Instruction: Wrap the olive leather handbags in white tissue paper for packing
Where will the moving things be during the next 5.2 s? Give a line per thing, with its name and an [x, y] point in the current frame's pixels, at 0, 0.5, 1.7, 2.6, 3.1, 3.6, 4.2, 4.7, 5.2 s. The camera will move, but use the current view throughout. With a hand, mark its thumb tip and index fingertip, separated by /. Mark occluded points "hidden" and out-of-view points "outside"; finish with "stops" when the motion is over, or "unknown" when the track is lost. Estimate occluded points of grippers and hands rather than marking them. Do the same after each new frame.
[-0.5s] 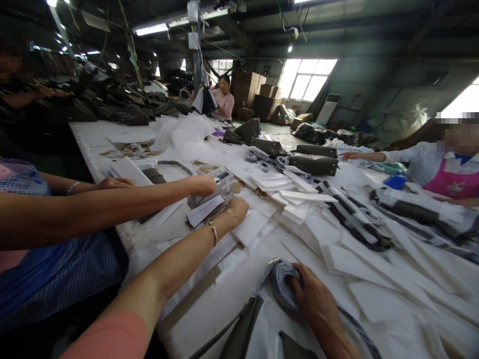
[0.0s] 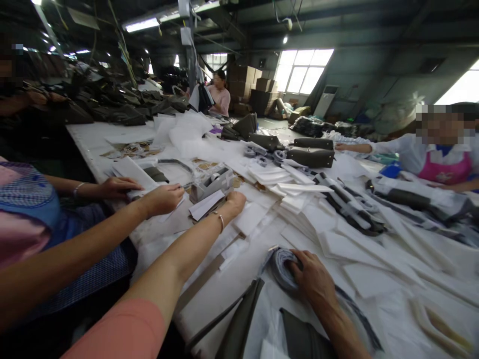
narrow paper strip: [204, 277] [204, 277] [203, 284] [192, 294] [188, 308] [184, 310] [179, 345] [299, 260] [299, 282]
left hand: [247, 206]/[244, 200] [245, 199]/[242, 192] [196, 294]/[200, 293] [191, 294]/[195, 283] [187, 294]/[192, 288] [188, 295]/[191, 294] [212, 280]/[207, 294] [283, 252]/[285, 245] [286, 261]/[287, 254]
right hand: [293, 260]/[289, 252] [292, 260]/[289, 251] [290, 262]/[290, 250] [250, 291]/[246, 276] [222, 283]/[220, 268] [220, 276]/[218, 275] [220, 312]/[222, 269] [334, 259]/[336, 259] [311, 294]/[312, 291]

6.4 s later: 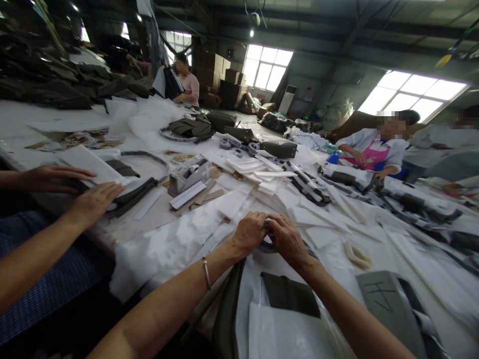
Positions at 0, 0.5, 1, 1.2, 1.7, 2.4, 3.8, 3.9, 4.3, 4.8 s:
coiled strap in clear wrap: [267, 237] [263, 238] [262, 240] [263, 240] [261, 240] [259, 243] [257, 246] [257, 244] [253, 244] [258, 241]
left hand: [262, 229]/[267, 222] [263, 218]/[259, 227] [267, 219]/[265, 222] [264, 228]/[264, 227] [264, 226]/[262, 225] [265, 222]/[263, 222] [264, 235]/[259, 227] stops
right hand: [272, 230]/[265, 230] [271, 233]/[265, 234] [269, 233]/[262, 234] [268, 231]/[261, 231] [264, 226]/[262, 228] [263, 227]/[270, 229] [264, 228]/[263, 233] [265, 231]/[261, 234] [253, 251]/[255, 227] [311, 267]/[303, 252]

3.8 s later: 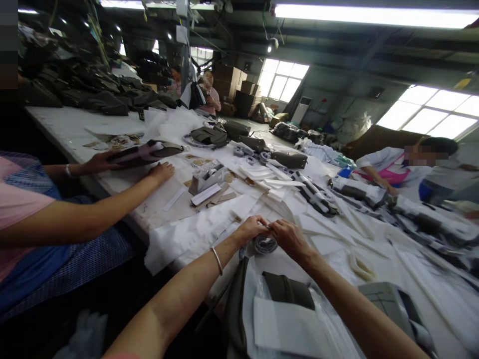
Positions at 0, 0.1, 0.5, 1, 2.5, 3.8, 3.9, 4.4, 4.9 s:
coiled strap in clear wrap: [264, 242] [264, 241] [261, 241] [265, 238] [263, 237] [262, 238] [261, 240] [285, 246] [283, 243]
left hand: [271, 233]/[267, 226] [271, 233]/[266, 226] [268, 231]/[265, 226] [270, 231]/[266, 225] [266, 229]/[263, 226] [266, 227]/[264, 224] [266, 229]/[265, 225] [265, 220]/[265, 217] [267, 221]/[265, 219]
right hand: [271, 227]/[270, 232] [272, 230]/[268, 233] [261, 247]/[263, 226] [311, 262]/[305, 250] [394, 335]/[391, 329] [269, 233]/[267, 220] [266, 231]/[260, 221] [289, 239]/[284, 237] [284, 291]/[282, 259]

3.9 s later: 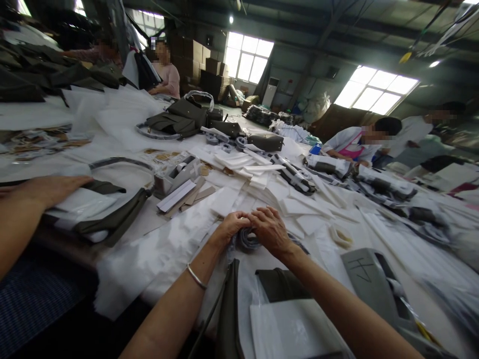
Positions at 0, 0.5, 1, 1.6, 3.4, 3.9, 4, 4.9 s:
coiled strap in clear wrap: [249, 237] [275, 236] stops
brown hang tag with string: hidden hidden hidden hidden hidden hidden [214, 149] [236, 201]
left hand: [254, 224]/[252, 220] [251, 215]/[251, 211] [254, 216]/[252, 213] [245, 280]/[247, 258] unknown
right hand: [254, 226]/[246, 217] [278, 229]/[272, 226] [285, 300]/[278, 264] outside/[280, 304] unknown

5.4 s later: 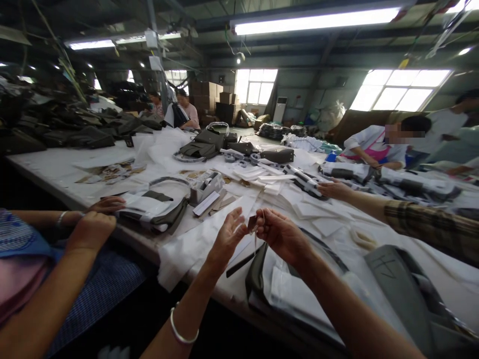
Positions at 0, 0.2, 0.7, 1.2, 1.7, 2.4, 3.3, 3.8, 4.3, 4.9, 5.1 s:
brown hang tag with string: [253, 222] [260, 221] [266, 232] [247, 239] [251, 261] [250, 267] [264, 252] [263, 244] [264, 246] [254, 255] [255, 261]
left hand: [245, 223]/[242, 211] [249, 233]/[249, 225] [263, 241]/[267, 241] [251, 233]/[256, 236] [251, 231]/[255, 234] [253, 234]/[254, 232] [272, 256]/[269, 231] [258, 233]/[255, 241] [264, 234]/[259, 240] [250, 228]/[249, 236] [249, 232]/[250, 240]
right hand: [265, 210]/[259, 213] [271, 212]/[265, 215] [278, 222]/[272, 223] [276, 224]/[277, 227] [253, 242]/[253, 241] [258, 231]/[259, 232] [266, 232]/[265, 230] [270, 233]/[271, 230] [265, 233]/[263, 234] [259, 243]/[261, 251] [261, 251]/[265, 260]

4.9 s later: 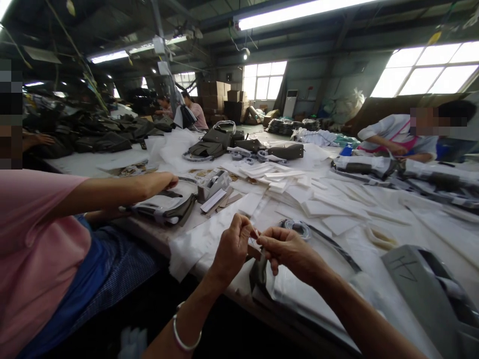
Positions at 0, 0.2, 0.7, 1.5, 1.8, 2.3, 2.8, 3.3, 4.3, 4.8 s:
brown hang tag with string: [254, 250] [255, 256] [302, 258] [307, 264] [300, 251] [293, 253] hidden hidden hidden hidden
left hand: [250, 224]/[250, 231] [250, 228]/[251, 236] [296, 269]/[294, 262] [271, 234]/[275, 237] [272, 234]/[277, 233] [267, 232]/[268, 233] [266, 222]/[263, 227] [267, 220]/[263, 226] [265, 219]/[263, 222] [270, 221]/[267, 226]
right hand: [258, 239]/[262, 247] [260, 246]/[265, 255] [299, 234]/[302, 243] [281, 238]/[282, 238] [275, 236]/[279, 238] [272, 231]/[277, 237] [281, 222]/[277, 223] [274, 226]/[276, 224] [261, 227]/[262, 224] [268, 223]/[273, 224]

